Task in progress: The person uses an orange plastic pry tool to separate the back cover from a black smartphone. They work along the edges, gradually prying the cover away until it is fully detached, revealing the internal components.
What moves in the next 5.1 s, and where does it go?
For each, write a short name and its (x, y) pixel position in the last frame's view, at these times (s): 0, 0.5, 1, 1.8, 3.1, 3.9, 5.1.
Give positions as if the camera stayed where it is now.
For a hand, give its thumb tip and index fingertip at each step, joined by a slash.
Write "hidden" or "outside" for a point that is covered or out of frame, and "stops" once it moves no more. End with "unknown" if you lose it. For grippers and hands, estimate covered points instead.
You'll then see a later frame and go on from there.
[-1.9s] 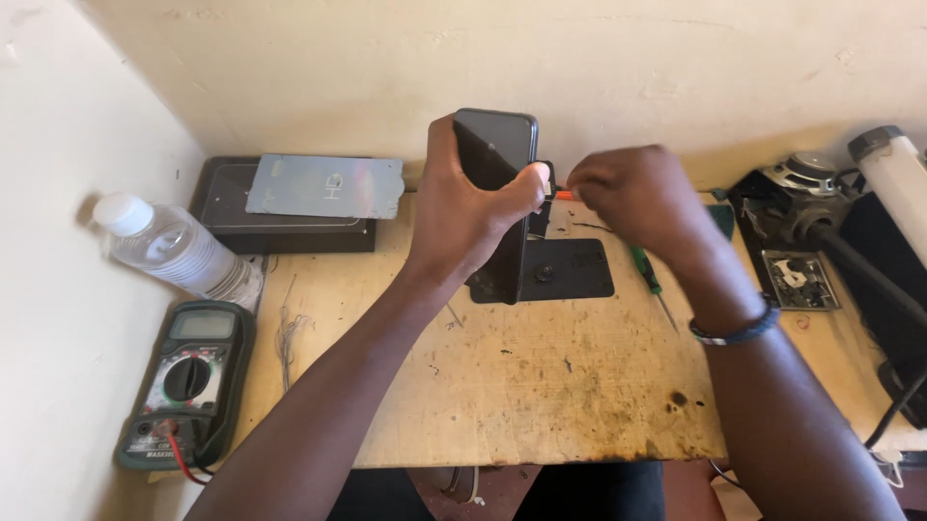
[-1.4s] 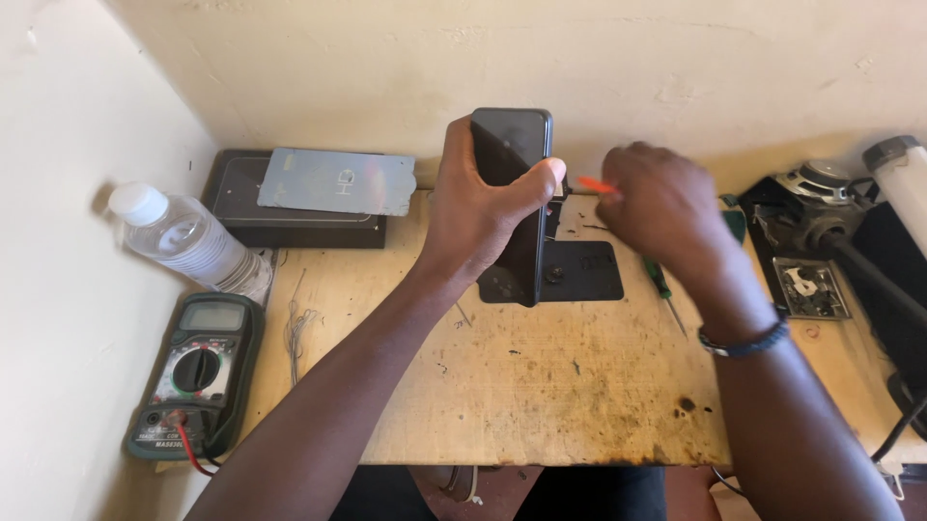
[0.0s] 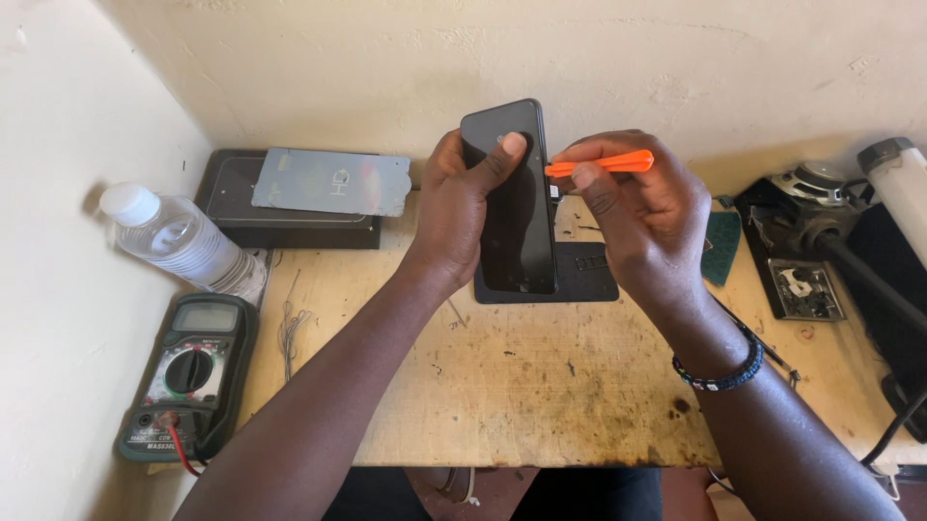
black smartphone: (510, 197) (521, 210) (529, 216) (528, 210) (541, 231) (520, 210) (523, 219)
orange plastic pry tool: (600, 165) (620, 164) (636, 150) (640, 134) (649, 128) (619, 143) (610, 139)
left hand: (516, 136)/(509, 136) (577, 193)/(521, 147) (588, 199)/(527, 155) (585, 205)/(514, 166) (602, 230)/(545, 184) (577, 177)/(519, 148) (584, 197)/(517, 162)
right hand: (580, 165)/(573, 159) (581, 164)/(580, 160) (594, 159)/(595, 155) (594, 152)/(595, 145) (601, 147)/(601, 140) (597, 151)/(634, 125) (605, 146)/(617, 125)

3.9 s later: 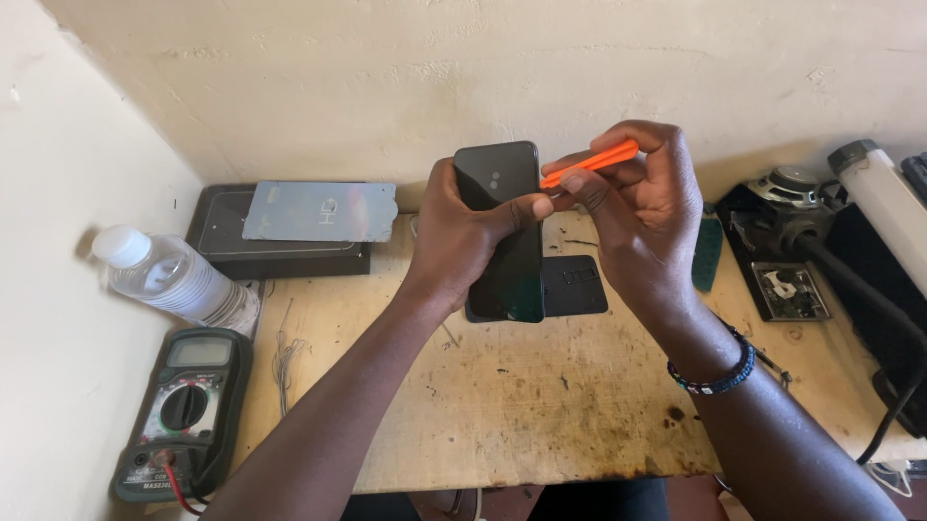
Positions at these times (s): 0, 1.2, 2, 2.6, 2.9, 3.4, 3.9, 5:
left hand: (551, 199)/(498, 172) (561, 217)/(497, 185) (566, 225)/(505, 189) (562, 230)/(502, 187) (565, 234)/(504, 188) (557, 231)/(497, 192) (557, 230)/(493, 192) (558, 238)/(499, 199)

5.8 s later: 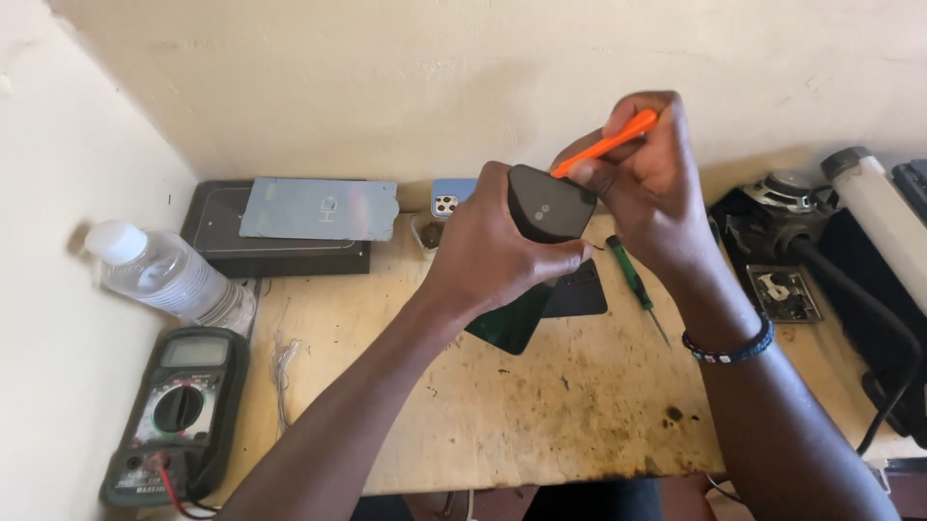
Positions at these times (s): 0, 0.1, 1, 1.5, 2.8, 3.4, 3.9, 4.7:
black smartphone: (527, 252) (525, 246) (529, 256) (529, 249) (455, 166) (462, 172) stops
orange plastic pry tool: (604, 145) (609, 156) (593, 175) (589, 179) (611, 184) (613, 188) (622, 163) (616, 175)
left hand: (585, 250)/(531, 205) (584, 246)/(530, 197) (580, 267)/(531, 211) (577, 272)/(532, 196) (480, 139)/(481, 135) (488, 152)/(496, 147) (473, 148)/(478, 141) (468, 144)/(459, 136)
right hand: (577, 164)/(611, 133) (592, 165)/(616, 144) (564, 180)/(587, 171) (571, 184)/(584, 171) (564, 187)/(619, 174) (574, 180)/(624, 178) (590, 169)/(629, 151) (578, 179)/(620, 166)

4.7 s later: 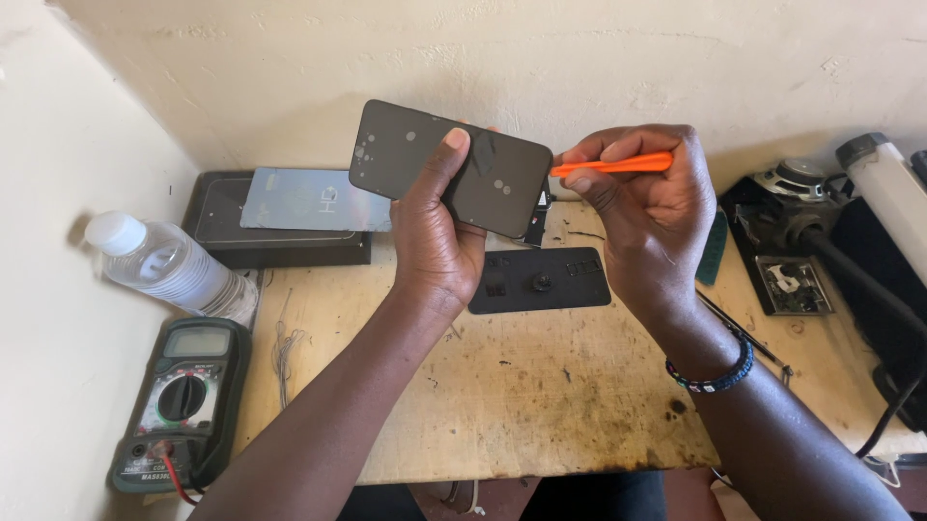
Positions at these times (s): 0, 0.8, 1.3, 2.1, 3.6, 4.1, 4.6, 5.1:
black smartphone: (450, 168) (448, 166) (445, 164) (450, 169) (444, 154) (471, 172) (443, 157) (444, 167)
orange plastic pry tool: (611, 166) (610, 169) (607, 163) (598, 176) (615, 157) (583, 174) (612, 154) (601, 164)
left hand: (460, 137)/(452, 128) (462, 137)/(471, 134) (469, 137)/(463, 132) (474, 146)/(471, 142) (472, 135)/(464, 123) (518, 164)/(482, 138) (473, 141)/(474, 135) (462, 138)/(468, 141)
right hand: (572, 170)/(615, 157) (573, 172)/(612, 159) (567, 168)/(605, 158) (572, 168)/(598, 164) (584, 164)/(628, 141) (555, 180)/(577, 171) (581, 170)/(630, 130) (573, 173)/(618, 134)

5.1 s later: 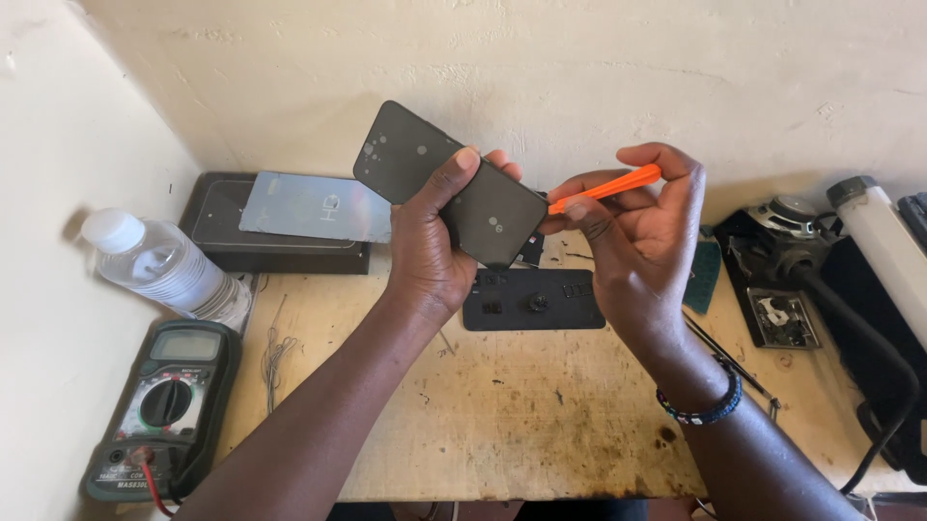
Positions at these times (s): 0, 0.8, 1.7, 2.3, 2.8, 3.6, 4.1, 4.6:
black smartphone: (450, 182) (452, 189) (514, 238) (504, 236) (510, 247) (541, 182) (517, 213) (530, 228)
orange plastic pry tool: (605, 190) (596, 202) (636, 171) (590, 208) (642, 216) (628, 221) (634, 234) (622, 230)
left hand: (470, 156)/(476, 159) (510, 171)/(495, 168) (536, 212)/(548, 192) (502, 157)/(537, 225) (518, 170)/(558, 207) (508, 176)/(543, 145) (573, 248)/(515, 161) (576, 260)/(534, 175)
right hand: (578, 197)/(623, 162) (561, 208)/(606, 182) (604, 176)/(648, 157) (560, 216)/(599, 198) (614, 202)/(605, 213) (568, 213)/(599, 193) (583, 234)/(567, 191) (601, 246)/(568, 229)

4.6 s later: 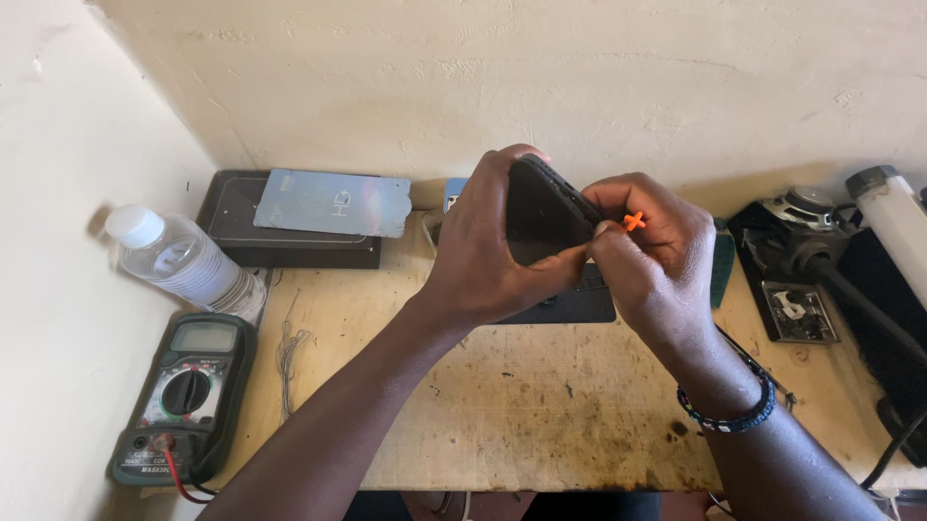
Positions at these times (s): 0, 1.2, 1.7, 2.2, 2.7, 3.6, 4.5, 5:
black smartphone: (539, 220) (532, 238) (520, 240) (512, 244) (501, 248) (511, 253) (493, 253) (503, 259)
orange plastic pry tool: (632, 221) (639, 200) (637, 181) (626, 173) (622, 179) (622, 182) (592, 205) (594, 205)
left hand: (585, 252)/(543, 167) (597, 272)/(563, 190) (593, 279)/(562, 185) (571, 284)/(560, 196) (558, 290)/(561, 206) (577, 304)/(560, 232) (563, 292)/(550, 211) (591, 303)/(555, 221)
right hand: (610, 237)/(577, 221) (600, 193)/(609, 194) (595, 186)/(605, 182) (589, 182)/(640, 159) (586, 193)/(605, 182) (586, 189)/(604, 187) (565, 202)/(577, 205) (562, 204)/(576, 202)

